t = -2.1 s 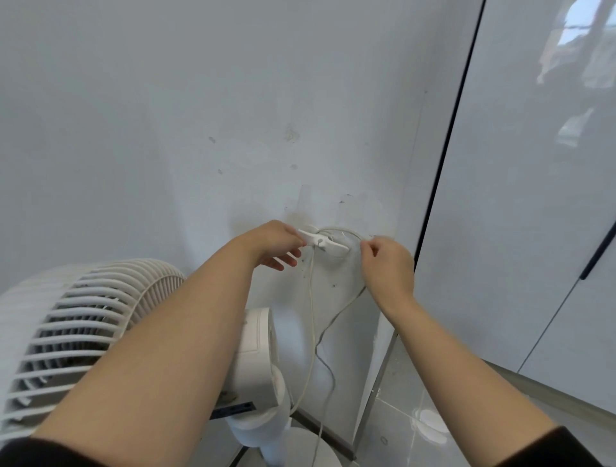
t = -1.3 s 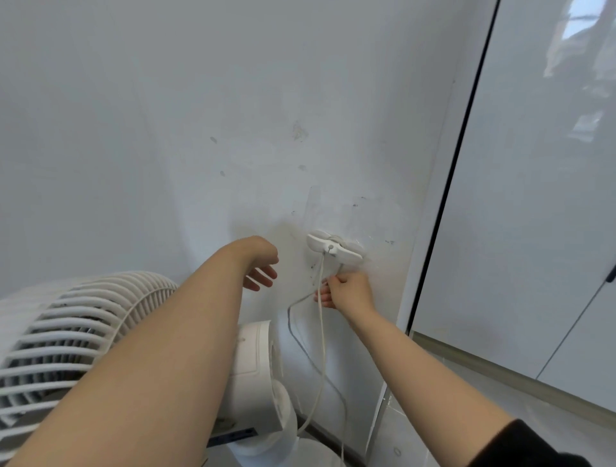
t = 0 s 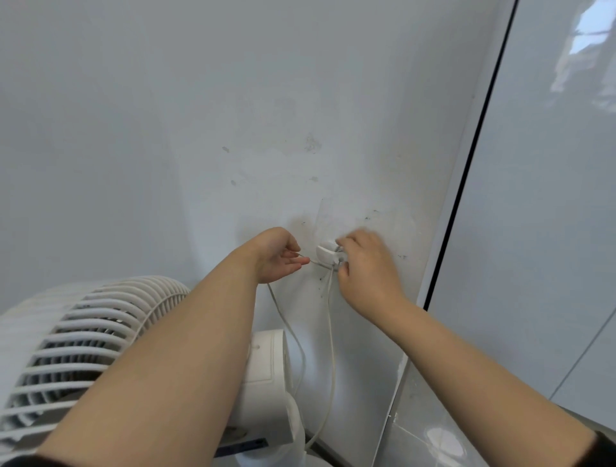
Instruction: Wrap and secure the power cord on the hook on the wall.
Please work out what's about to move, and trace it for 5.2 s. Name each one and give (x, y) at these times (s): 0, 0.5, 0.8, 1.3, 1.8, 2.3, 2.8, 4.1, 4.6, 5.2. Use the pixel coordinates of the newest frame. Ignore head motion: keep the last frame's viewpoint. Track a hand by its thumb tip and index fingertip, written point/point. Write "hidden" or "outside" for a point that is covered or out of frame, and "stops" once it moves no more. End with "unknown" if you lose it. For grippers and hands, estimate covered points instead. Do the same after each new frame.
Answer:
white power cord with plug: (318, 264) (304, 242) (309, 229) (320, 223) (329, 216) (339, 223) (350, 238) (376, 252) (386, 245) (409, 228)
left hand: (294, 253)/(299, 251) (304, 232)/(309, 231) (293, 215)/(303, 212) (296, 206)/(317, 200) (301, 218)/(311, 203) (310, 238)/(301, 253) (318, 261)/(311, 266) (337, 267)/(337, 280) (347, 261)/(357, 275) (346, 249)/(359, 265)
right hand: (344, 259)/(337, 248) (347, 271)/(334, 261) (349, 277)/(335, 266) (319, 270)/(333, 273) (348, 235)/(346, 248) (367, 243)/(361, 250) (384, 245)/(375, 250) (418, 248)/(414, 270) (425, 250)/(415, 253) (464, 234)/(447, 229)

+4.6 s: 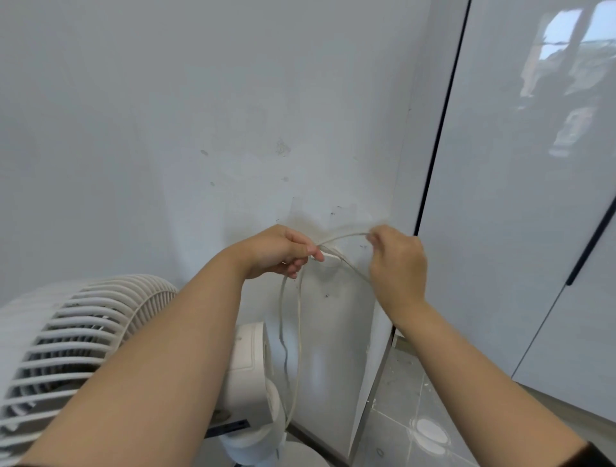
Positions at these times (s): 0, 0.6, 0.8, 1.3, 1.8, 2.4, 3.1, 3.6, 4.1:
white power cord with plug: (346, 236) (366, 221) (348, 232) (360, 220) (370, 221) (355, 253) (336, 308) (310, 299) (337, 244)
left hand: (313, 251)/(321, 262) (312, 241)/(322, 253) (315, 245)/(324, 260) (307, 240)/(318, 254) (308, 243)/(305, 260) (331, 263)/(343, 275) (308, 279)/(313, 292) (288, 268)/(298, 250) (289, 262)/(290, 233)
right hand: (379, 239)/(371, 242) (411, 225)/(398, 221) (377, 240)/(367, 205) (396, 239)/(401, 195) (427, 226)/(416, 218) (384, 238)/(363, 232) (360, 267)/(352, 277) (301, 278)/(322, 301) (353, 247)/(355, 256)

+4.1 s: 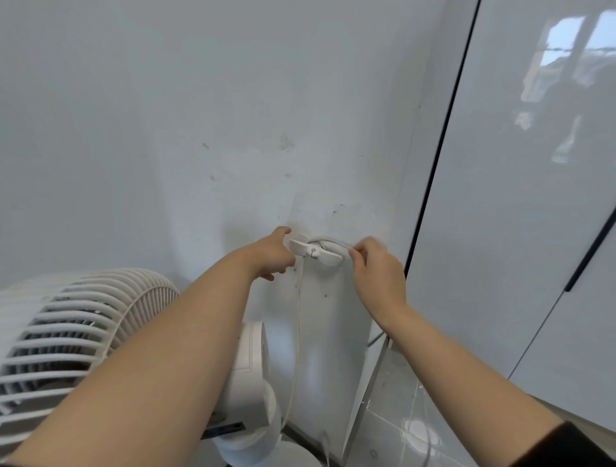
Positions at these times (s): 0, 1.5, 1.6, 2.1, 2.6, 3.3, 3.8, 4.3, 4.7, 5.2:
white power cord with plug: (339, 243) (285, 250) (284, 249) (283, 245) (284, 228) (278, 224) (289, 214) (296, 217) (296, 218) (311, 214)
left hand: (290, 260)/(291, 230) (265, 237)/(267, 249) (267, 231)/(270, 246) (269, 211)/(283, 238) (270, 194)/(280, 208) (255, 202)/(267, 211) (263, 193)/(283, 192) (274, 219)/(283, 214) (281, 214)/(271, 235) (287, 220)/(291, 234)
right hand: (355, 247)/(356, 256) (301, 261)/(291, 250) (301, 260)/(291, 250) (305, 258)/(296, 259) (338, 258)/(341, 275) (334, 268)/(318, 250) (301, 248)/(319, 261) (317, 248)/(315, 238) (318, 251)/(320, 248) (338, 220)/(334, 231)

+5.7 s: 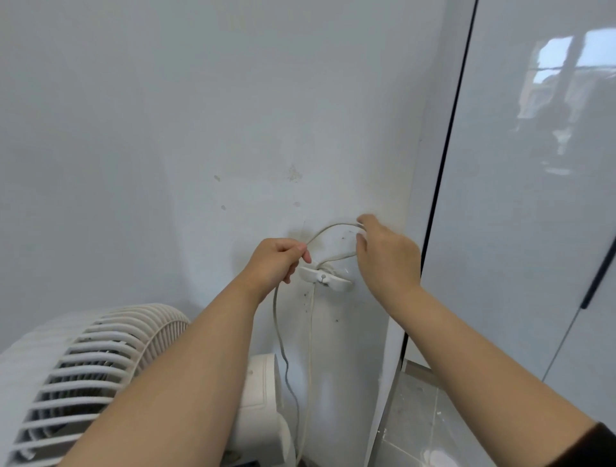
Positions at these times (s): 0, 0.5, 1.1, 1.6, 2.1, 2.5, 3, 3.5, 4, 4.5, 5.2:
white power cord with plug: (337, 224) (352, 229) (350, 248) (354, 252) (364, 236) (382, 219) (390, 348) (364, 332) (337, 308) (365, 257) (333, 302)
left hand: (301, 244)/(309, 262) (317, 249)/(329, 265) (331, 251)/(334, 272) (327, 253)/(330, 272) (321, 253)/(332, 268) (309, 243)/(318, 257) (292, 254)/(301, 259) (313, 274)/(316, 283) (317, 261)/(321, 270) (307, 282)/(310, 261) (302, 285)/(313, 266)
right hand: (365, 239)/(363, 231) (391, 236)/(392, 209) (371, 258)/(366, 239) (381, 263)/(369, 238) (386, 250)/(379, 221) (415, 226)/(414, 248) (429, 248)/(414, 239) (388, 286)/(368, 294) (325, 323)/(314, 317) (388, 270)/(382, 269) (336, 316)/(337, 317)

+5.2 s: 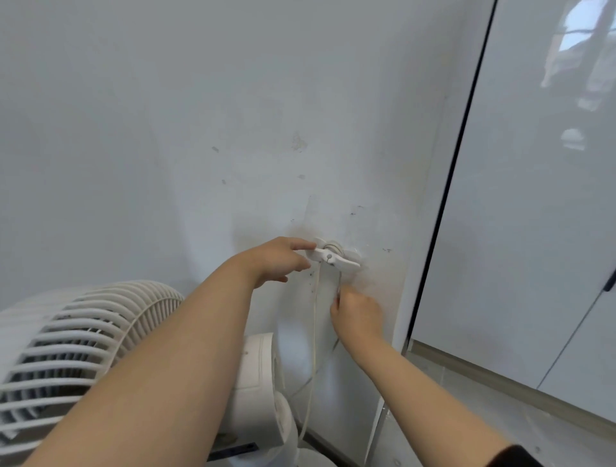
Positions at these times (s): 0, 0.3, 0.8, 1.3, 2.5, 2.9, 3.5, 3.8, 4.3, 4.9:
white power cord with plug: (339, 282) (328, 286) (296, 271) (294, 262) (291, 239) (294, 220) (314, 215) (324, 220) (325, 210) (313, 208)
left hand: (306, 264)/(318, 244) (291, 257)/(302, 253) (276, 232)/(280, 260) (267, 218)/(289, 253) (249, 198)/(279, 223) (249, 186)/(283, 205) (277, 183)/(307, 187) (285, 185)/(317, 191) (296, 181)/(321, 179) (280, 185)/(304, 181)
right hand: (342, 296)/(343, 298) (325, 295)/(323, 307) (313, 269)/(305, 265) (315, 265)/(302, 259) (325, 261)/(314, 243) (334, 269)/(317, 254) (344, 274)/(334, 252) (344, 272)/(333, 253) (337, 276)/(332, 252) (319, 219)/(315, 222)

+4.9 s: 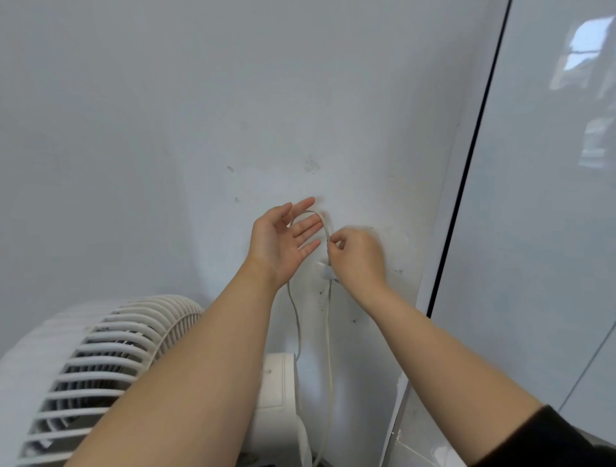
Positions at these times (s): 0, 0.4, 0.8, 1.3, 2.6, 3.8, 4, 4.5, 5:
white power cord with plug: (325, 228) (332, 216) (341, 227) (357, 203) (364, 221) (356, 304) (352, 312) (364, 319) (381, 284)
left hand: (294, 207)/(317, 202) (283, 212)/(302, 203) (311, 236)/(314, 252) (323, 226)/(319, 252) (346, 228)/(354, 242) (321, 254)/(333, 272) (325, 249)/(339, 263) (323, 247)/(338, 257) (306, 284)/(329, 260)
right hand: (331, 239)/(327, 242) (348, 245)/(346, 247) (367, 224)/(378, 250) (384, 214)/(400, 228) (384, 232)/(399, 235) (384, 271)/(372, 276) (380, 296)/(356, 295) (360, 279)/(366, 300) (408, 300)/(400, 310)

